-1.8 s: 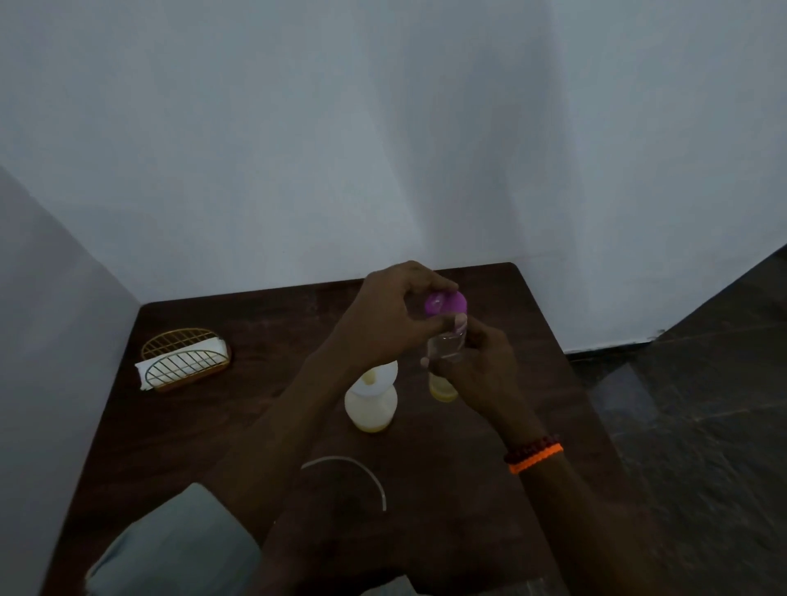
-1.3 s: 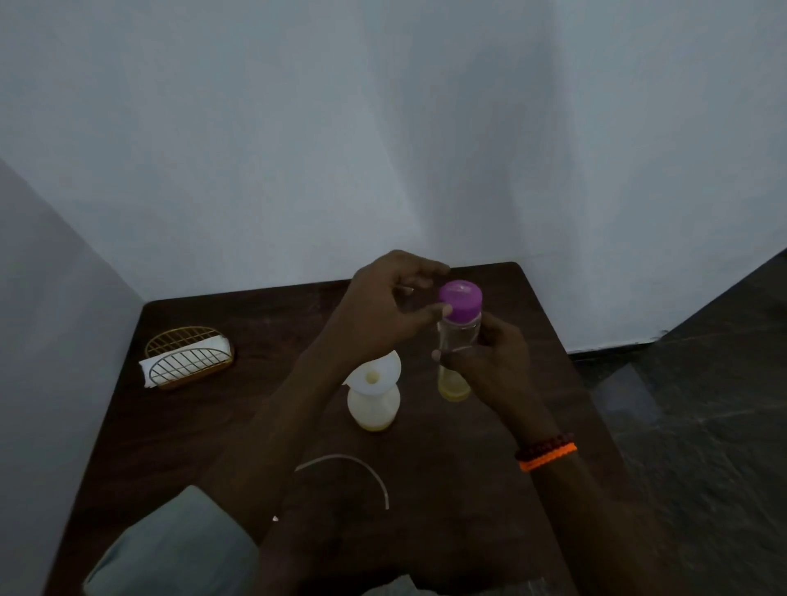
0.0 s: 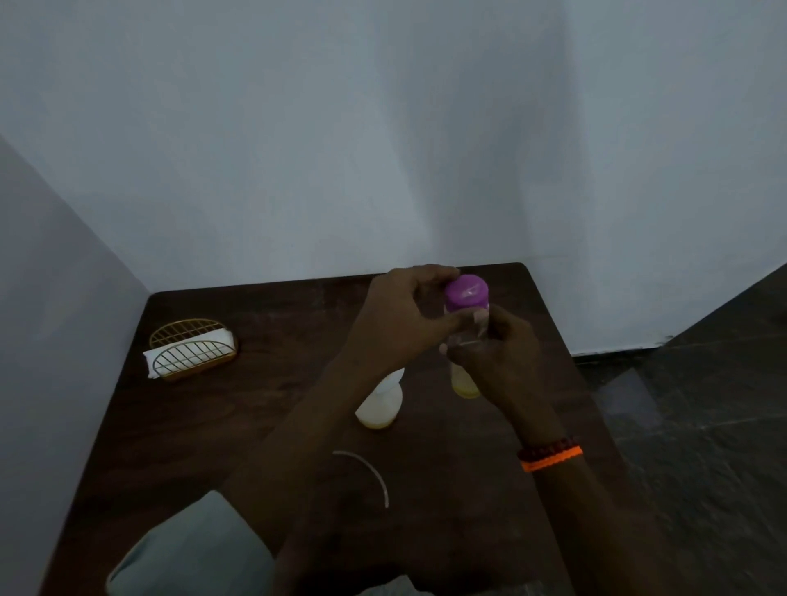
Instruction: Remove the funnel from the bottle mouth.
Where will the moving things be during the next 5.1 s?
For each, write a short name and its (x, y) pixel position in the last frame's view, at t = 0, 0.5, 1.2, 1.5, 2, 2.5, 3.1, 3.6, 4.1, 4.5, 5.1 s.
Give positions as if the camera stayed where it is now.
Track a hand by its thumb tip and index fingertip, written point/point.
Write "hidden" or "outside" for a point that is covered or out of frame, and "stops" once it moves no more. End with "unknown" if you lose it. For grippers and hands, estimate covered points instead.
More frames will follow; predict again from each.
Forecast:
clear bottle with purple cap: (466, 338) (468, 316) (307, 217) (284, 241) (280, 256) stops
white plastic funnel: (387, 377) (387, 377) (387, 377) (387, 377) (387, 377) (387, 377) (375, 367) (375, 360) (374, 350) (352, 306) (329, 290)
left hand: (482, 310)/(459, 268) (472, 291)/(461, 241) (298, 187)/(284, 149) (282, 216)/(267, 183) (274, 235)/(268, 215) (272, 254)/(268, 241) (341, 365)/(347, 362) (339, 363)/(347, 356) (339, 350)/(346, 345) (320, 315)/(322, 306) (308, 302)/(307, 297)
right hand: (442, 347)/(457, 318) (442, 329)/(456, 293) (292, 227)/(306, 199) (274, 246)/(285, 222) (273, 256)/(289, 247) (338, 254)/(352, 259) (406, 356)/(394, 358) (406, 349)/(396, 351) (404, 335)/(396, 339) (379, 288)/(371, 284) (341, 275)/(340, 272)

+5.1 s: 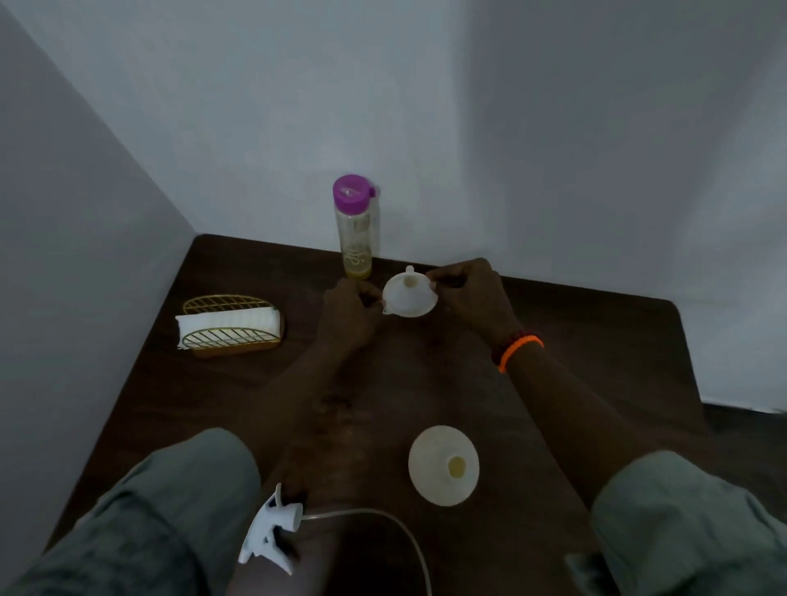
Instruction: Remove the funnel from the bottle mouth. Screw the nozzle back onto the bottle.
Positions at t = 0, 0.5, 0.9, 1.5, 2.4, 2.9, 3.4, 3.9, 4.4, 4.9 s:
white spray nozzle with tube: (271, 527) (271, 527) (271, 527) (272, 527) (241, 554) outside outside (458, 499) (470, 474) (461, 482)
left hand: (379, 303)/(379, 294) (383, 301)/(380, 297) (359, 336)/(352, 328) (295, 550)/(274, 512) (251, 573)/(226, 528) outside outside (465, 522)/(460, 475) (475, 492)/(474, 450) (470, 501)/(466, 461)
right hand: (432, 282)/(431, 274) (429, 285)/(428, 279) (468, 312)/(475, 298) (427, 560)/(442, 564) (469, 545)/(472, 552) (469, 459)/(466, 455) (460, 500)/(454, 457) (437, 490)/(455, 467) (440, 480)/(464, 450) (442, 484)/(456, 463)

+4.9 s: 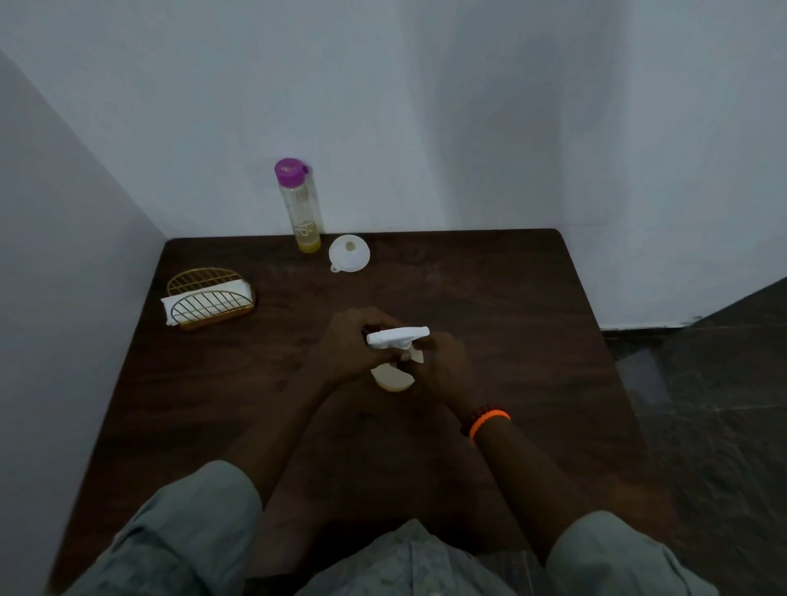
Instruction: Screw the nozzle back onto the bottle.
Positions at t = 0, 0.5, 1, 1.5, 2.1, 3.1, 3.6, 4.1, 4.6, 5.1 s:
white spray nozzle with tube: (397, 338) (392, 332) (390, 332) (391, 332) (392, 330) (392, 329) (392, 329) (388, 335) (388, 331) (388, 322)
left hand: (407, 352)/(401, 329) (407, 356)/(393, 325) (408, 352)/(391, 299) (407, 353)/(389, 292) (404, 350)/(388, 294) (411, 348)/(385, 291) (408, 346)/(386, 306) stops
right hand: (392, 361)/(403, 350) (398, 358)/(405, 344) (397, 359)/(402, 346) (396, 359)/(406, 340) (396, 358)/(406, 339) (396, 357)/(401, 338) (394, 357)/(399, 338) (381, 361)/(393, 338) (390, 357)/(398, 339) (385, 355)/(394, 358)

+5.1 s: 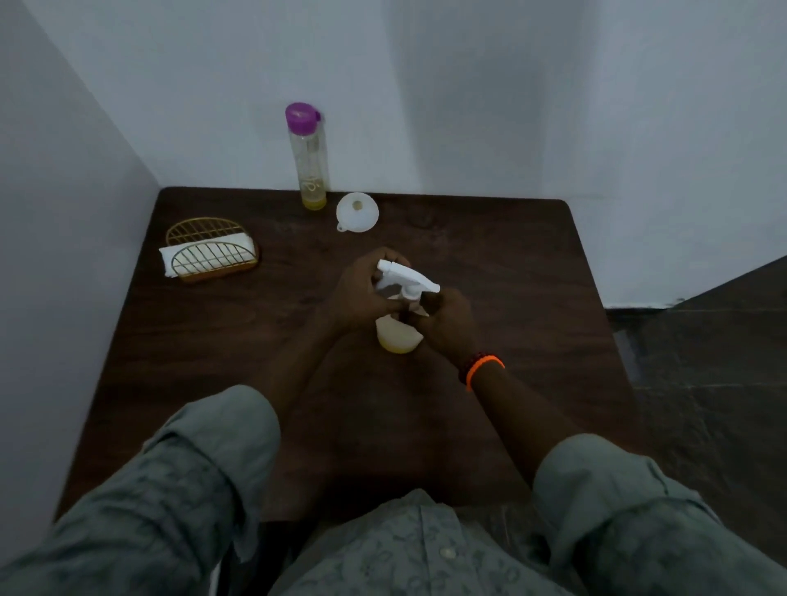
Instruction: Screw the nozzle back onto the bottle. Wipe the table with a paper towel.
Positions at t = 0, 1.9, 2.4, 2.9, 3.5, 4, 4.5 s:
translucent spray bottle body: (401, 327) (511, 466) (517, 470) (522, 475) (512, 478) (510, 478) (517, 489)
white spray nozzle with tube: (407, 279) hidden hidden (466, 386) (452, 391) (450, 393) (450, 407)
left hand: (417, 304)/(406, 269) (535, 477)/(485, 427) unknown

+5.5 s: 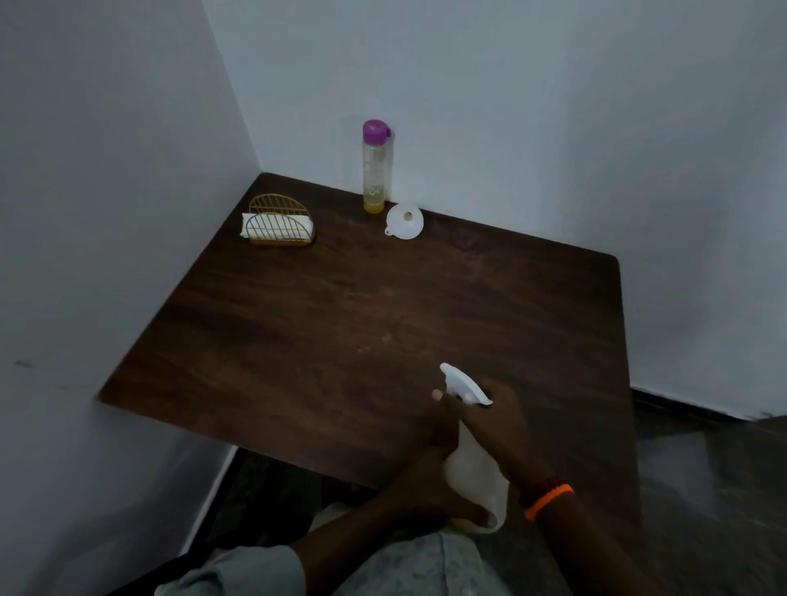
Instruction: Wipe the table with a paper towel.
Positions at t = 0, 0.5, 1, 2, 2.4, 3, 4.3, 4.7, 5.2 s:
translucent spray bottle body: (476, 479) (449, 340) (455, 248) (471, 221) stops
white spray nozzle with tube: (464, 385) (445, 282) (460, 192) (479, 182) stops
white paper towel: hidden hidden hidden hidden hidden hidden (271, 216) (269, 205) (302, 194)
right hand: (438, 396)/(454, 399) (442, 297)/(438, 285) (464, 201)/(455, 185) (487, 189)/(471, 177) (501, 179)/(498, 153) (325, 198)/(324, 194) (296, 217)/(297, 211) (296, 209)/(302, 209) (319, 181)/(322, 189)

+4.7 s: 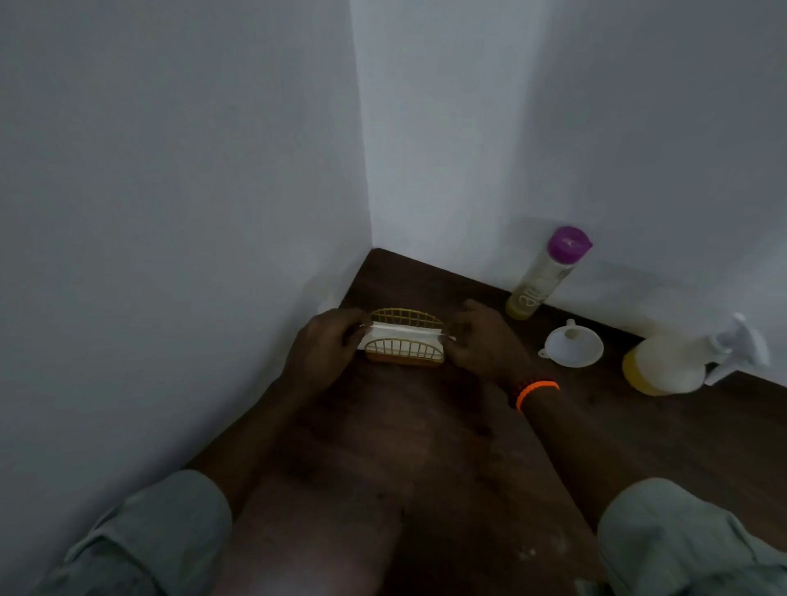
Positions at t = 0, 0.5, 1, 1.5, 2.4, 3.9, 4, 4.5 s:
white paper towel: (405, 331) (507, 396) (619, 522) (626, 536) (588, 458) (517, 505) (577, 525) (583, 578)
left hand: (365, 330)/(368, 321) (453, 373)/(455, 351) (609, 540)/(605, 507) (615, 526)/(611, 522) (547, 439)/(543, 438) (435, 510)/(430, 465) (451, 518)/(445, 473) (445, 518)/(438, 475)
right hand: (440, 338)/(444, 333) (545, 388)/(538, 388) (634, 552)/(611, 499) (652, 541)/(636, 506) (654, 471)/(645, 460) (481, 537)/(512, 481) (535, 546)/(573, 498) (522, 589)/(575, 544)

